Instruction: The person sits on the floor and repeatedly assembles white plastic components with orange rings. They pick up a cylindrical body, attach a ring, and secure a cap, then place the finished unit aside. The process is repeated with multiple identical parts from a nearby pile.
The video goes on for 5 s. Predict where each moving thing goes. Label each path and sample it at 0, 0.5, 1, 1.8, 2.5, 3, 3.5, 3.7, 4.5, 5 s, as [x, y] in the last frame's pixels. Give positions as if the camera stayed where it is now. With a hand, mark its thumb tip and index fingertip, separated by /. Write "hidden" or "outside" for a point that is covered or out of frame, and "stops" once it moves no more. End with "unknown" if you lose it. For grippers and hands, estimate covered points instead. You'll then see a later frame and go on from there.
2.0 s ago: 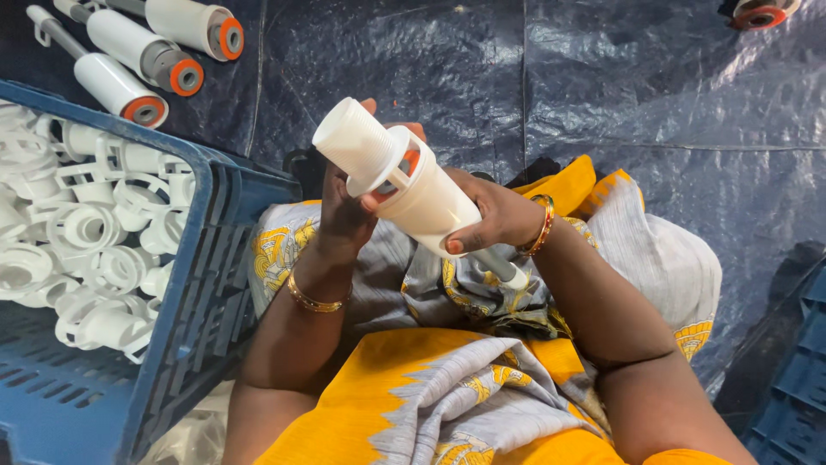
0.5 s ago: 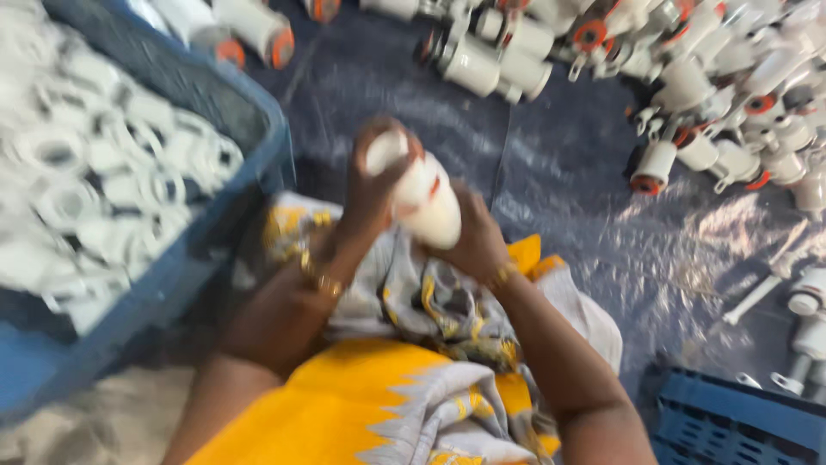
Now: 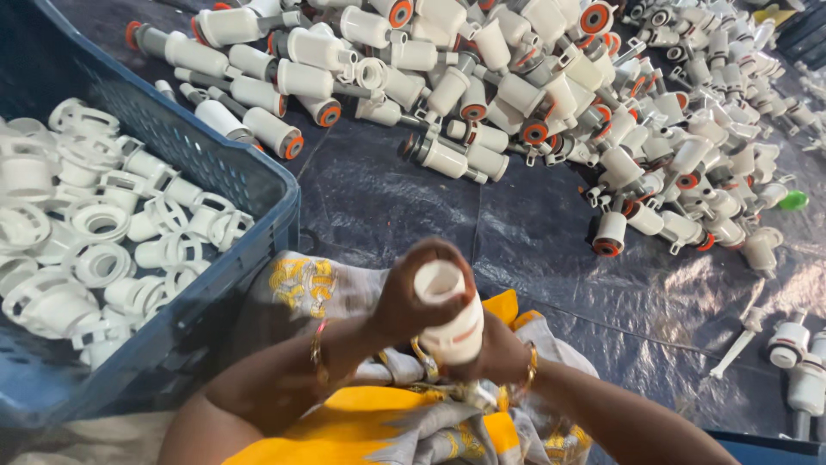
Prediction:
white slotted plastic cap: [443, 297] [413, 216] [400, 216] [364, 199] [398, 286] [412, 283] [405, 275] [439, 272] [465, 251] [458, 248]
white cylindrical valve body with orange ring: [456, 338] [430, 255] [441, 261] [462, 242] [514, 235] [451, 252] [420, 229] [420, 229] [416, 241] [416, 222]
left hand: [454, 282]/[446, 255] [437, 198]/[419, 194] [404, 190]/[403, 184] [367, 177]/[364, 175] [407, 268]/[457, 243] [412, 249]/[436, 233] [406, 238]/[406, 216] [403, 227]/[425, 229] [442, 244]/[449, 247] [441, 245]/[443, 239]
right hand: [441, 366]/[436, 302] [405, 273]/[434, 225] [438, 295]/[445, 243] [461, 276]/[464, 232] [515, 223]/[534, 206] [434, 261]/[448, 224] [408, 280]/[406, 263] [457, 277]/[437, 252] [443, 274]/[471, 233] [474, 259]/[459, 245]

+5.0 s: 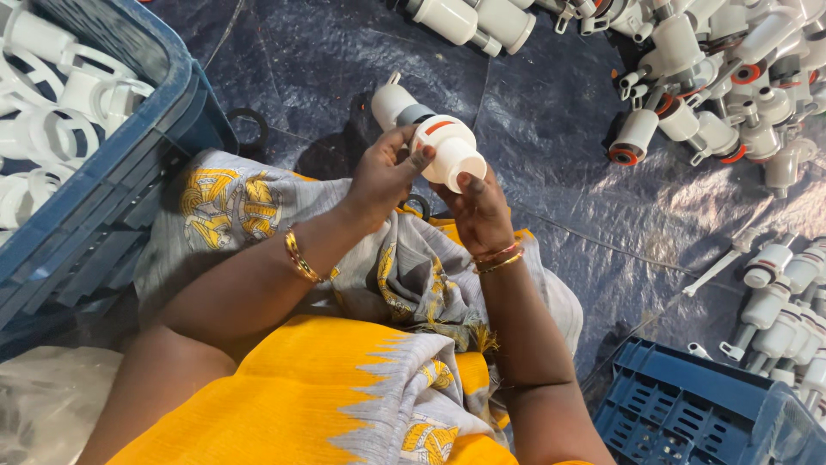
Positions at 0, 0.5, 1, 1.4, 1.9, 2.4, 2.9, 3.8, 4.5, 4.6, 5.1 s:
white slotted plastic cap: [449, 152] [414, 131] [311, 123] [338, 130] [354, 125] [374, 131] [355, 125] [340, 127] [343, 130] [348, 133] [348, 135]
white cylindrical valve body with orange ring: [398, 110] [418, 153] [440, 201] [413, 184] [389, 189] [387, 206] [391, 196] [395, 188] stops
left hand: [428, 146]/[431, 135] [392, 129]/[402, 132] [318, 96]/[349, 93] [353, 122]/[354, 92] [351, 90]/[343, 61] [392, 129]/[379, 79] [369, 111]/[356, 70] [343, 107]/[330, 73] [347, 112]/[340, 73] [351, 115]/[339, 75] [360, 122]/[340, 78]
right hand: [468, 173]/[450, 147] [455, 187]/[453, 139] [428, 245]/[464, 160] [396, 220]/[434, 155] [380, 229]/[389, 173] [397, 242]/[373, 192] [388, 237]/[396, 181] [380, 228]/[408, 172] [382, 229]/[412, 170] [381, 229]/[412, 170] [386, 230]/[405, 180]

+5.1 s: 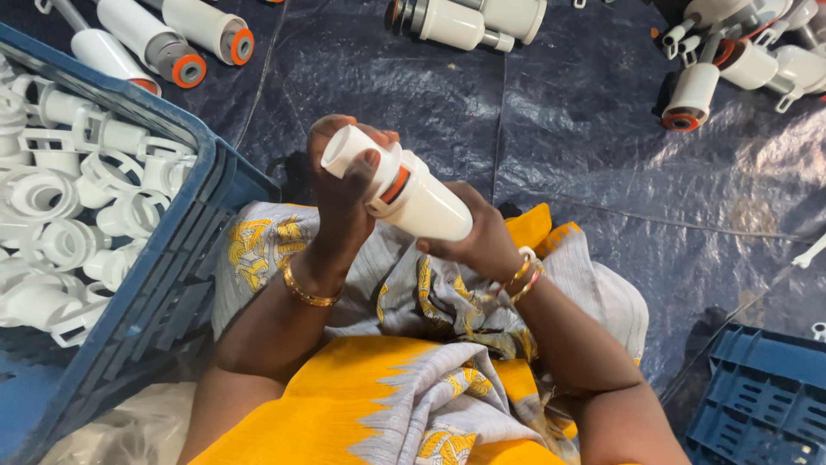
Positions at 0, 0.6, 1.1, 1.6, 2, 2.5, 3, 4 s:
white slotted plastic cap: [365, 167] [355, 159] [358, 162] [337, 171] [363, 160] [391, 218] [408, 202] [485, 170]
white cylindrical valve body with orange ring: [430, 207] [417, 193] [421, 200] [413, 227] [480, 206] [494, 149] [450, 147] [446, 181]
left hand: [373, 153]/[351, 116] [353, 133]/[335, 121] [363, 144]/[345, 124] [316, 144]/[333, 122] [336, 141]/[374, 111] [394, 197]/[452, 145] [409, 172]/[439, 143] [424, 166]/[438, 170]
right hand: [421, 247]/[434, 194] [407, 229]/[439, 173] [407, 240]/[433, 182] [423, 274]/[403, 228] [480, 218]/[507, 159] [484, 165]/[518, 113] [479, 174]/[492, 136] [476, 187]/[508, 142]

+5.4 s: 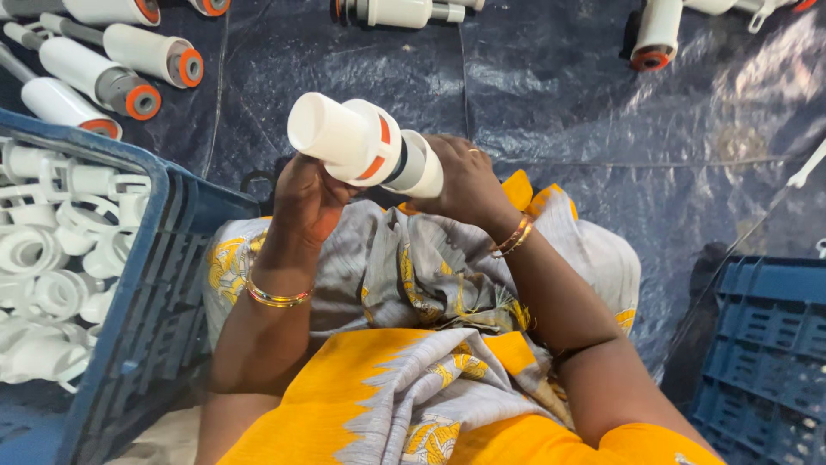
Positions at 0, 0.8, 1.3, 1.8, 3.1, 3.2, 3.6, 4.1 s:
white slotted plastic cap: [343, 137] [320, 146] [325, 150] [331, 162] [324, 156] [342, 194] [372, 230] [401, 199]
white cylindrical valve body with orange ring: [416, 165] [386, 190] [388, 189] [397, 194] [439, 181] [455, 156] [443, 140] [364, 129]
left hand: [329, 138]/[358, 131] [298, 122]/[285, 102] [323, 130]/[313, 110] [323, 143]/[308, 122] [300, 140]/[326, 106] [333, 178]/[374, 134] [373, 204]/[412, 164] [393, 159]/[403, 121]
right hand: [411, 207]/[425, 135] [387, 231]/[393, 177] [388, 229]/[400, 177] [386, 232]/[404, 180] [445, 183]/[464, 133] [456, 152]/[479, 124] [456, 155]/[457, 107] [409, 204]/[402, 184]

